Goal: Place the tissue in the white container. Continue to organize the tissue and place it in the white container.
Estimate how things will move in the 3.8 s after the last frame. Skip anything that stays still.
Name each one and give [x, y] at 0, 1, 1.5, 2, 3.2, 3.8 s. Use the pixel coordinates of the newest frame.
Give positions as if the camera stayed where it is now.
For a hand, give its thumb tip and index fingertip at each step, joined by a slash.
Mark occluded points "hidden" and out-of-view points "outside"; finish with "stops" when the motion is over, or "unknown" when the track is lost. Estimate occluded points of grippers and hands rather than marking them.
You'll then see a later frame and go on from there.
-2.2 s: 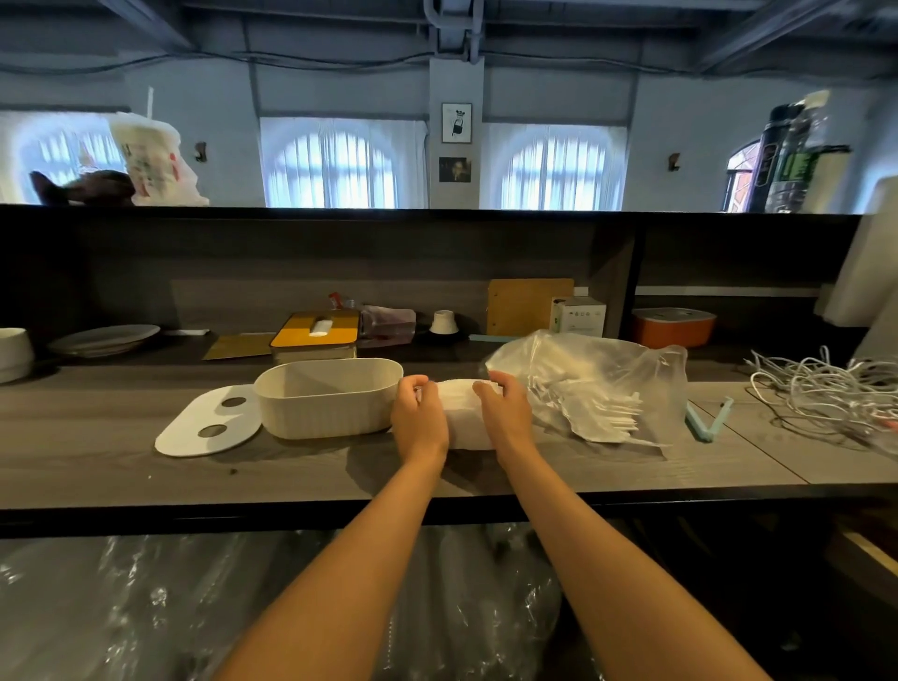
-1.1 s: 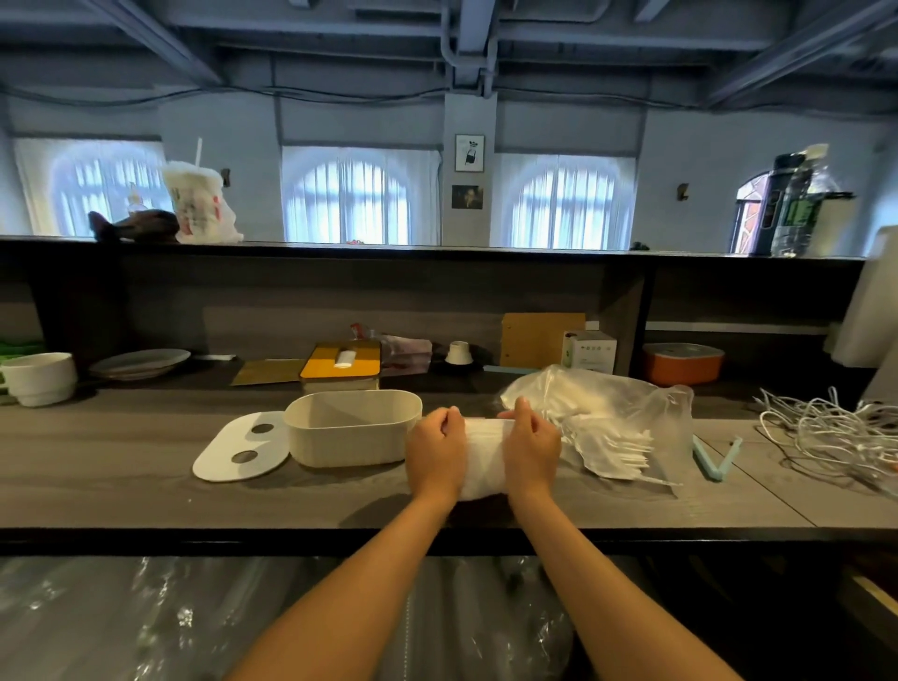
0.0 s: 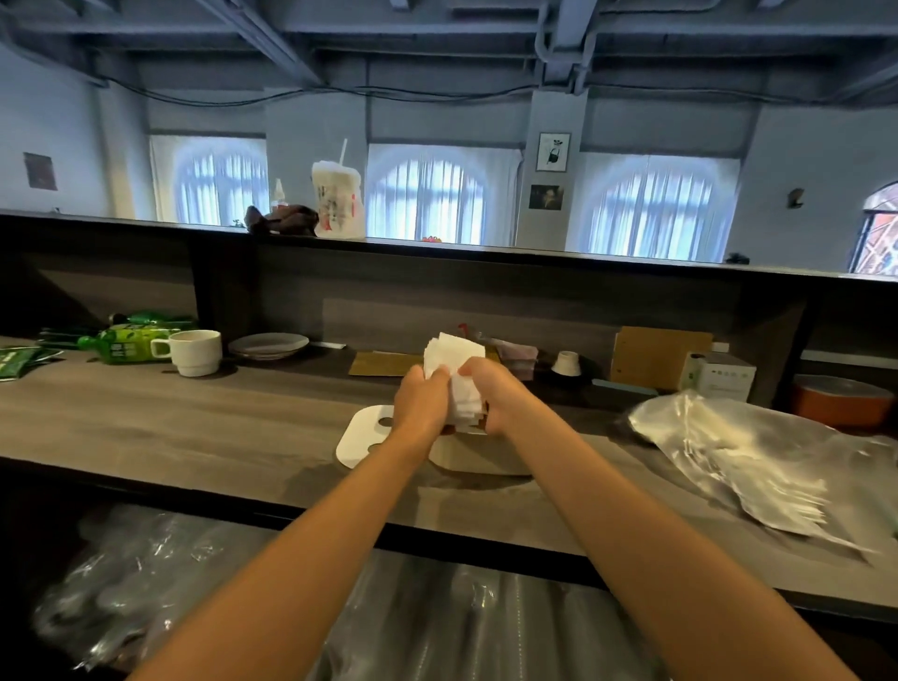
stack of white tissues: [459, 375] [445, 415] [456, 421] stops
clear plastic bag of tissues: [758, 466] [758, 466] [758, 466] [758, 466] [759, 455] [790, 462]
left hand: [439, 365]/[435, 371] [414, 376]/[417, 393] [414, 370]/[423, 388] [452, 336]/[463, 345] [723, 431]/[722, 446] [731, 432]/[737, 457]
right hand: [455, 373]/[459, 383] [443, 426]/[466, 421] [433, 386]/[445, 405] [520, 333]/[492, 348] [782, 450]/[740, 466] [744, 504]/[751, 489]

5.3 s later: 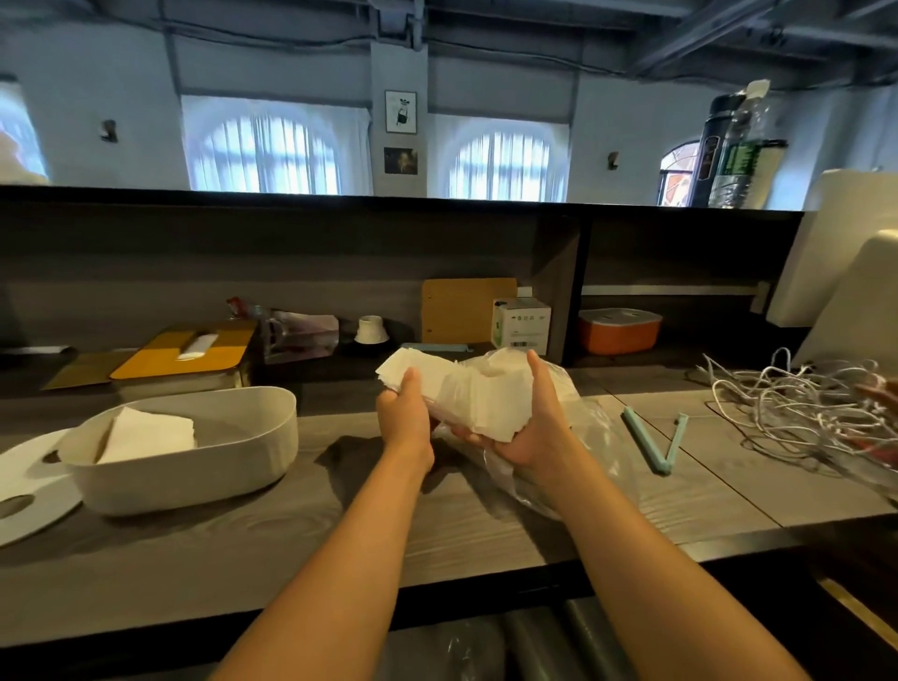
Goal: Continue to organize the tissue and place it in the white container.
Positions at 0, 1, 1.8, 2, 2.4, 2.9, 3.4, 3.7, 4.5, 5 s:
stack of white tissues: [460, 390] [458, 382] [449, 387] [456, 399] [464, 381] [464, 381] [466, 380] [443, 383] [429, 382] [443, 390]
left hand: [409, 373]/[412, 381] [453, 373]/[455, 382] [432, 379]/[420, 381] [441, 388]/[429, 393] [421, 383]/[426, 393] [474, 407]/[461, 394] [469, 407]/[463, 394] [452, 399]/[437, 383] [416, 369]/[401, 374] [445, 383]/[443, 389]
right hand: [524, 352]/[485, 376] [464, 373]/[471, 371] [531, 340]/[488, 361] [474, 365]/[470, 373] [503, 353]/[501, 358] [495, 369]/[496, 377] [513, 362]/[503, 368] [532, 339]/[518, 342] [469, 390]/[470, 384] [472, 385]/[473, 384]

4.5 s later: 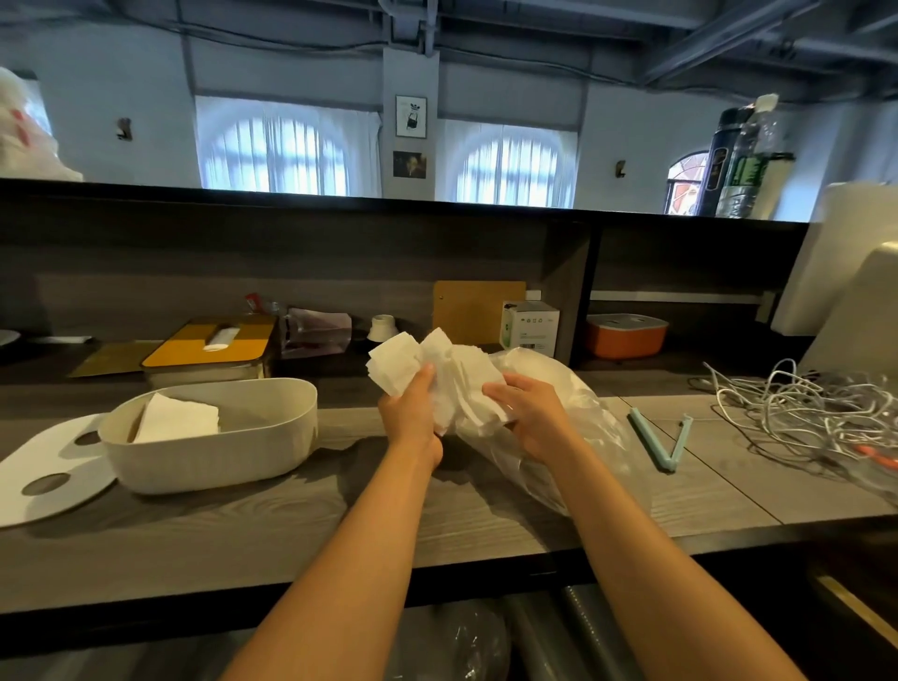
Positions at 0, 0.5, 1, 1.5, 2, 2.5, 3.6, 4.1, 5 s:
stack of white tissues: [443, 378] [457, 386] [466, 379] [384, 416] [395, 415] [409, 429] [410, 441] [414, 451] [408, 416]
left hand: [431, 365]/[416, 370] [458, 379]/[455, 385] [418, 372]/[450, 382] [382, 394]/[389, 392] [378, 392]/[363, 383] [370, 385]/[368, 382] [355, 392]/[363, 393] [386, 389]/[392, 434] [415, 417]/[401, 403]
right hand: [481, 387]/[482, 381] [484, 381]/[485, 381] [489, 360]/[494, 344] [396, 401]/[394, 384] [404, 424]/[406, 394] [422, 383]/[442, 383] [430, 392]/[428, 395] [434, 385]/[430, 424] [426, 384]/[421, 383]

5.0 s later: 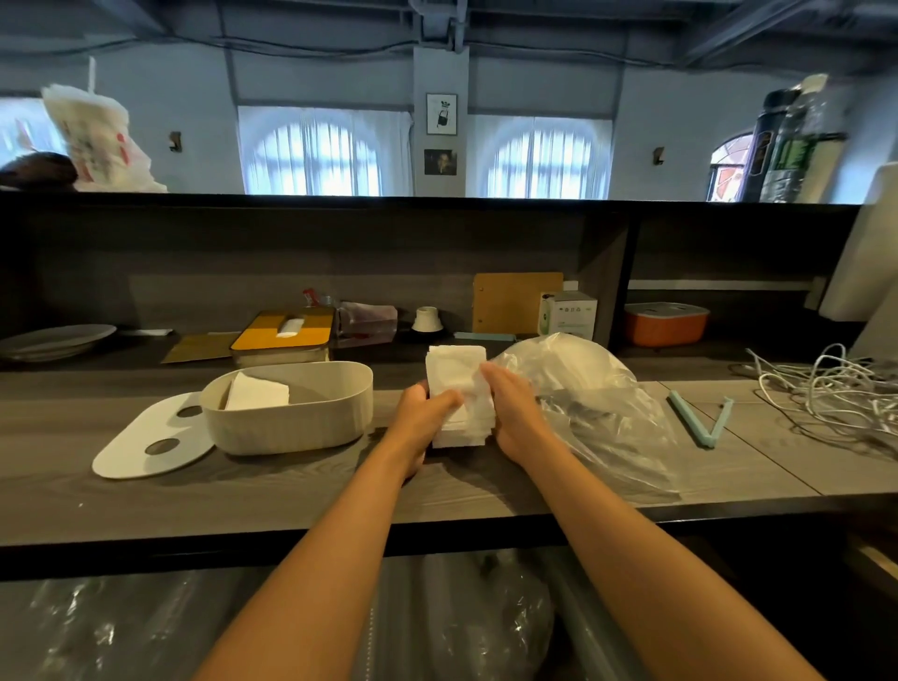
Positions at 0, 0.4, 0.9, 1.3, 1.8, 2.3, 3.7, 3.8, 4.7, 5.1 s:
stack of white tissues: [459, 395] [438, 385] [455, 389] [459, 410] [459, 414] [458, 415] [320, 350] [315, 345] [330, 392] [330, 392]
left hand: [466, 394]/[451, 384] [419, 370]/[416, 374] [443, 380]/[418, 366] [424, 370]/[421, 375] [410, 372]/[413, 371] [425, 373]/[434, 381] [296, 344]/[308, 360] [295, 343]/[301, 352] [318, 336]/[324, 357] [331, 317]/[343, 346]
right hand: [475, 365]/[469, 365] [435, 372]/[438, 381] [475, 384]/[479, 374] [475, 367]/[481, 367] [477, 372]/[474, 371] [473, 369]/[464, 375] [337, 344]/[336, 344] [330, 339]/[332, 332] [361, 336]/[362, 337] [379, 334]/[365, 345]

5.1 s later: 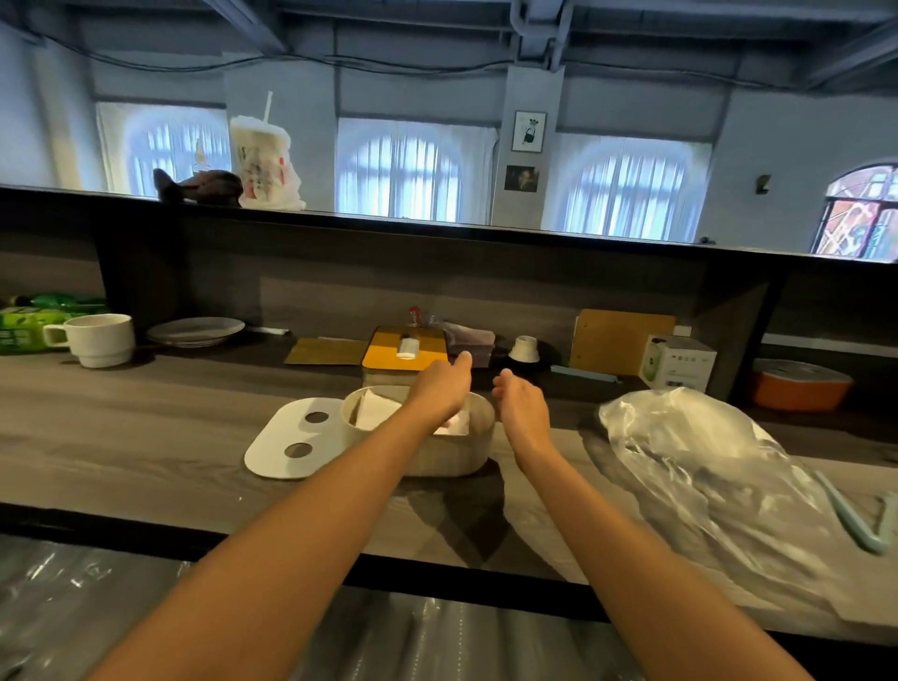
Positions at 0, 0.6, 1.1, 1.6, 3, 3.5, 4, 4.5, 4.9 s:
stack of white tissues: hidden hidden hidden hidden [668, 449] [700, 426] [717, 409] [757, 353] [699, 405]
clear plastic bag of tissues: [713, 480] [704, 468] [701, 454] [683, 445] [689, 459] [679, 458] [719, 459] [680, 435] [701, 449]
left hand: [466, 352]/[468, 378] [685, 424]/[696, 429] [704, 477]/[684, 440] [650, 400]/[642, 398] [632, 429]/[651, 414] [626, 417]/[633, 424] [721, 437]/[676, 379] [656, 422]/[620, 390] [688, 385]/[662, 372]
right hand: [506, 372]/[489, 380] [783, 426]/[720, 462] [755, 424]/[724, 454] [725, 402]/[691, 431] [659, 456]/[671, 432] [722, 414]/[713, 428] [740, 390]/[720, 393] [789, 339]/[770, 334] [735, 384]/[706, 381]

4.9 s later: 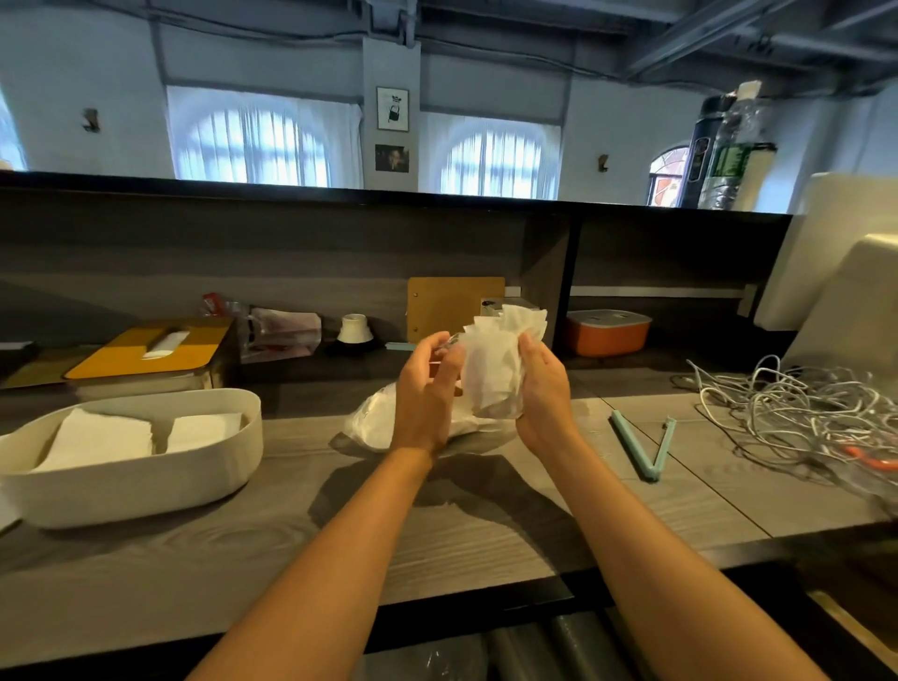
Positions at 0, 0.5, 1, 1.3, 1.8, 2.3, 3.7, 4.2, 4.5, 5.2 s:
stack of white tissues: [497, 361] [479, 382] [462, 377] [467, 386] [461, 387] [481, 398] [488, 377] [469, 384] stops
left hand: [464, 341]/[454, 331] [484, 369]/[486, 366] [462, 368]/[465, 366] [469, 380]/[477, 374] [431, 355]/[466, 361] [450, 367]/[482, 374] [431, 360]/[466, 364] [460, 374]/[454, 365] [442, 362]/[461, 363] [442, 361]/[442, 369]
right hand: [524, 334]/[502, 335] [504, 349]/[484, 362] [483, 369]/[484, 359] [500, 356]/[496, 349] [494, 359]/[489, 358] [517, 343]/[527, 325] [521, 346]/[525, 346] [474, 376]/[477, 371] [491, 369]/[501, 367] [478, 371]/[491, 359]

